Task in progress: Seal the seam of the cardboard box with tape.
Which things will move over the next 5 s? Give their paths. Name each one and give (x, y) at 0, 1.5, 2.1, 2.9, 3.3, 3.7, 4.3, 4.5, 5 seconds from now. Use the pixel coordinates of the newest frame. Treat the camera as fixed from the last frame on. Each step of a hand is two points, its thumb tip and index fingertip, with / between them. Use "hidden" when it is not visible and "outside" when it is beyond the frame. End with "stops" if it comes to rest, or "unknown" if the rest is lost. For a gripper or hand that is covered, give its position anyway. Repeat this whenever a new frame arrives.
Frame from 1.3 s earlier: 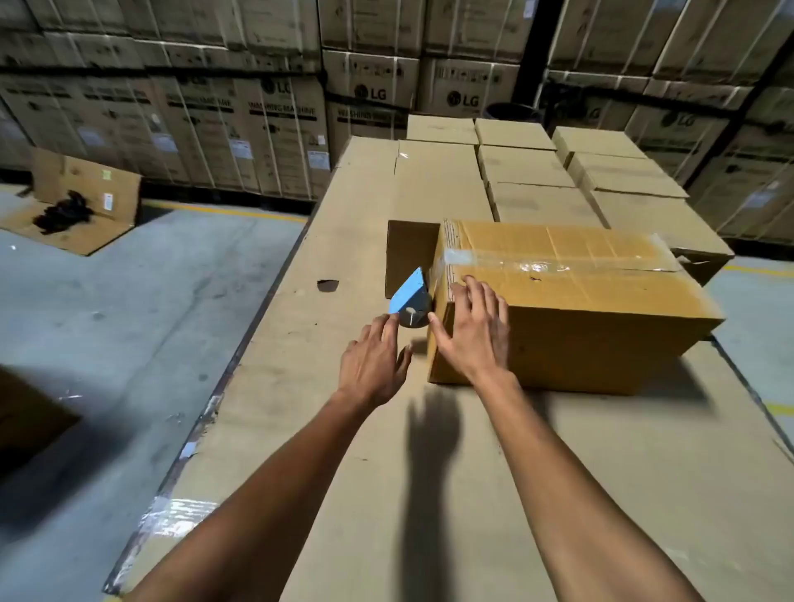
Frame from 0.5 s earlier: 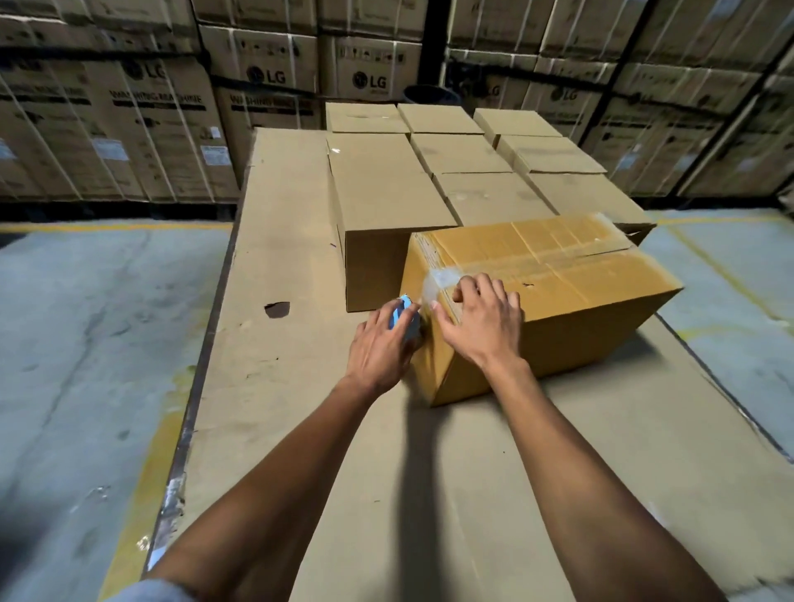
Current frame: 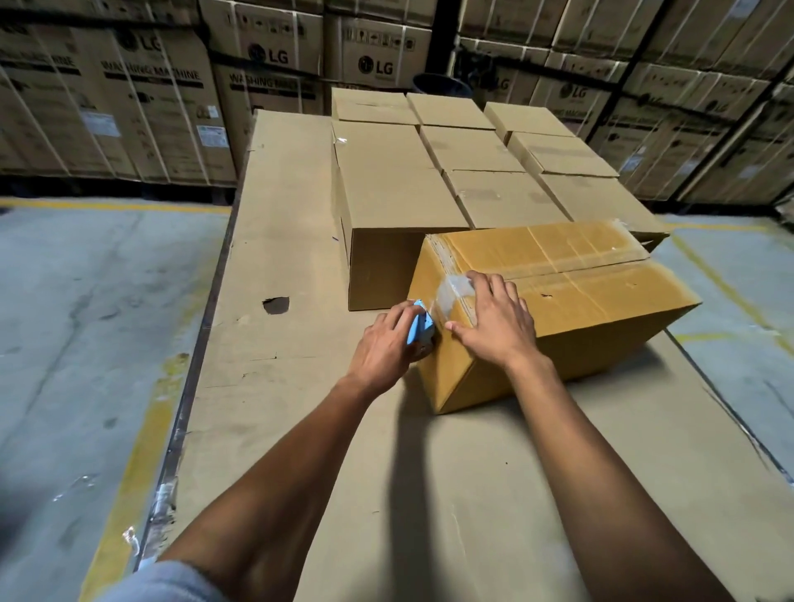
blue tape cutter with tape roll: (418, 326) (423, 327) (429, 330) (387, 389) (401, 343) (413, 326) (402, 332) (402, 329) (398, 338)
left hand: (415, 350)/(416, 310) (428, 346)/(438, 309) (426, 332)/(436, 308) (386, 385)/(397, 376) (401, 349)/(410, 322) (409, 336)/(416, 306) (400, 337)/(405, 307) (399, 330)/(402, 301) (394, 314)/(400, 297)
right hand: (446, 322)/(471, 271) (439, 284)/(491, 264) (441, 294)/(492, 263) (443, 296)/(491, 266) (441, 292)/(486, 262) (449, 273)/(488, 259) (434, 303)/(474, 265) (448, 310)/(477, 266) (437, 306)/(423, 267)

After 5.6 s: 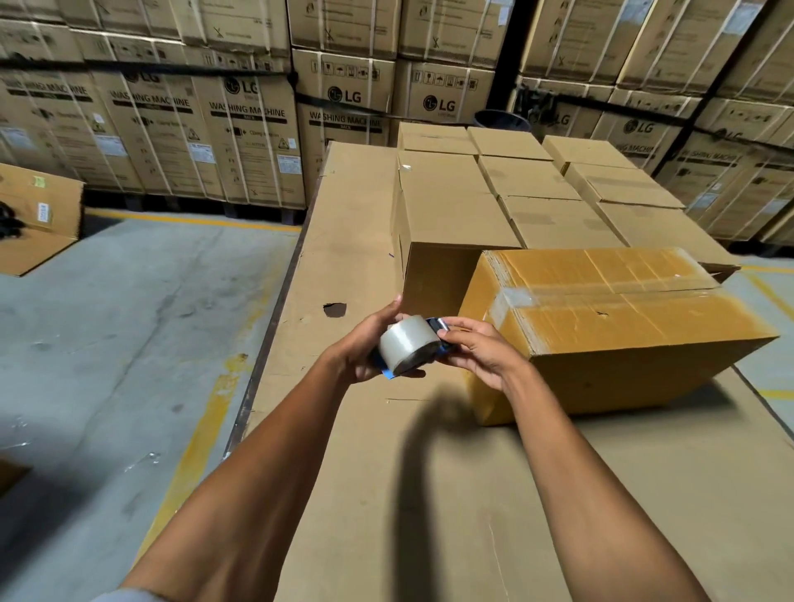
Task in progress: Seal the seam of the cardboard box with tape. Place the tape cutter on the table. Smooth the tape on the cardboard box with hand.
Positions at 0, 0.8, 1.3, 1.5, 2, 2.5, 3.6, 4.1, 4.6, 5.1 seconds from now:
blue tape cutter with tape roll: (412, 345) (395, 377) stops
left hand: (405, 298)/(428, 334) (395, 367)/(384, 362) (402, 337)/(398, 331) (451, 315)/(449, 308) (508, 289)/(485, 307) (493, 310)/(486, 313) (489, 297)/(484, 301) (490, 295)/(484, 301) (492, 292)/(485, 300) (497, 287)/(484, 300)
right hand: (439, 337)/(439, 325) (405, 383)/(426, 381) (432, 351)/(441, 332) (459, 306)/(461, 286) (515, 288)/(555, 278) (525, 292)/(548, 279) (519, 288)/(543, 275) (514, 284)/(549, 274) stops

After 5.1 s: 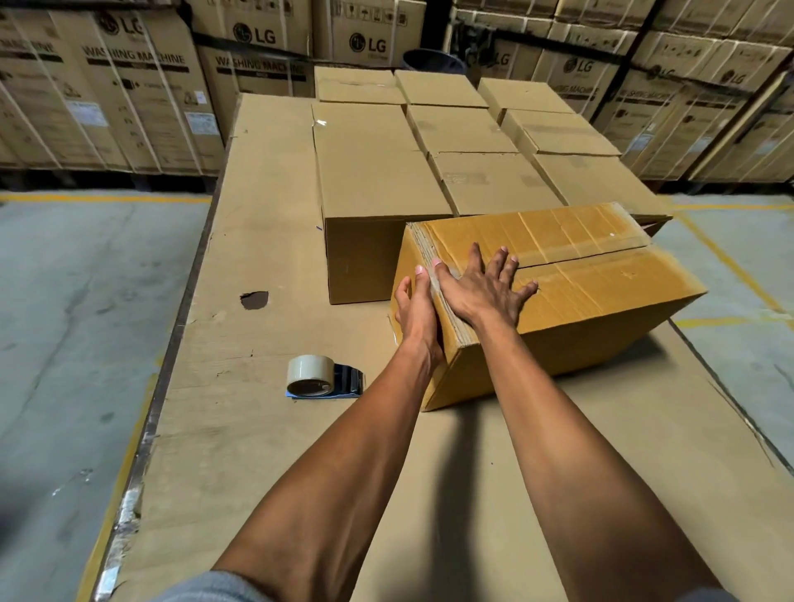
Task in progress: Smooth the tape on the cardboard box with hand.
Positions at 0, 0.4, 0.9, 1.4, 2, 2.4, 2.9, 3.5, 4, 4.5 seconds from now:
left hand: (424, 266)/(415, 278) (421, 268)/(416, 279) (422, 277)/(417, 274) (420, 280)/(415, 273) (428, 275)/(423, 275) (424, 293)/(417, 278) (428, 295)/(419, 286) (421, 288)/(418, 282) (387, 308)/(386, 283) (334, 370)/(332, 337)
right hand: (439, 260)/(481, 243) (434, 260)/(480, 243) (436, 262)/(475, 242) (439, 263)/(466, 241) (444, 263)/(475, 247) (459, 275)/(465, 247) (464, 275)/(475, 248) (465, 273)/(471, 242) (448, 265)/(438, 243) (374, 352)/(363, 338)

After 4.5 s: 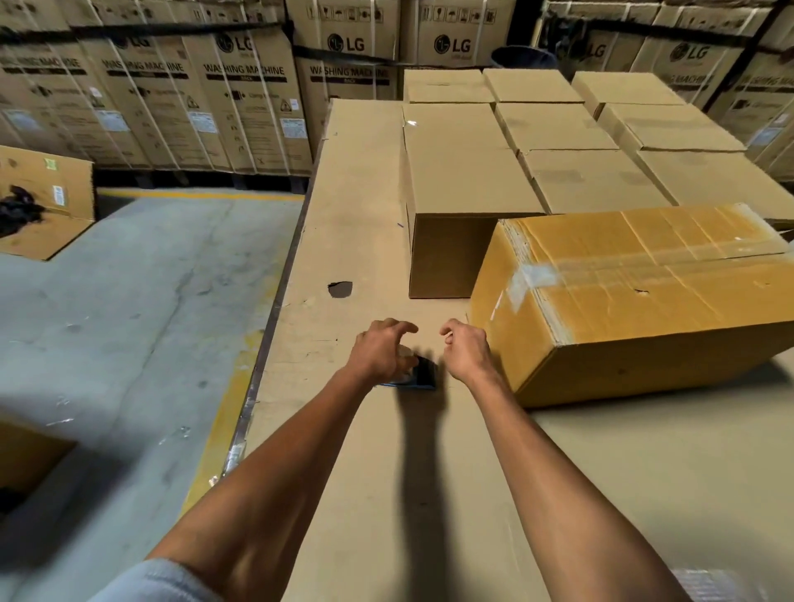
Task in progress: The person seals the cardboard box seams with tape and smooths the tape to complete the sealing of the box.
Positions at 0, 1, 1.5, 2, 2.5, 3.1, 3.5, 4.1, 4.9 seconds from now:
blue tape cutter with tape roll: (407, 370) (410, 369) (417, 347) (424, 349) (428, 343) (424, 337) (416, 340) (420, 342) (406, 340)
left hand: (414, 361)/(413, 330) (410, 373)/(412, 343) (416, 354)/(415, 319) (424, 357)/(419, 321) (425, 353)/(421, 314) (426, 346)/(419, 314) (415, 353)/(407, 324) (434, 357)/(415, 315) (415, 352)/(401, 312)
right hand: (453, 348)/(443, 333) (440, 376)/(433, 372) (440, 346)/(444, 343) (449, 341)/(455, 342) (462, 331)/(461, 332) (469, 323)/(458, 321) (480, 333)/(461, 325) (474, 333)/(452, 326) (452, 317)/(440, 322)

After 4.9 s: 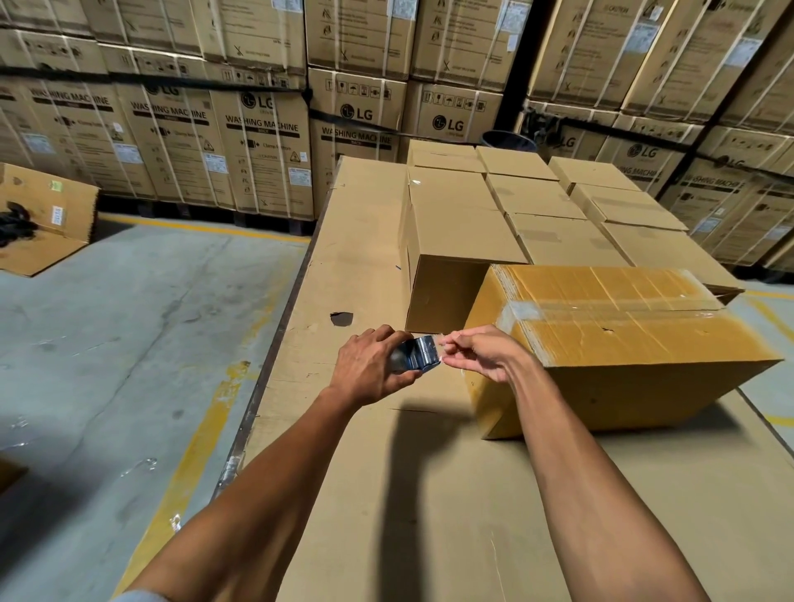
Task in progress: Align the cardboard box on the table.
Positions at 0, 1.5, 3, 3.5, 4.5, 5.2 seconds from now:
taped orange-brown cardboard box: (609, 344) (609, 344) (609, 344) (609, 344) (572, 336) (564, 334)
blue tape cutter with tape roll: (413, 354) (407, 358) (404, 384) (378, 378) stops
left hand: (418, 369)/(406, 333) (411, 371)/(407, 335) (407, 381)/(400, 362) (481, 353)/(465, 330) (524, 354)/(536, 332) (531, 361)/(540, 329)
right hand: (451, 340)/(441, 344) (446, 364)/(436, 360) (446, 376)/(437, 376) (500, 321)/(481, 303) (584, 361)/(589, 321) (609, 359)/(606, 327)

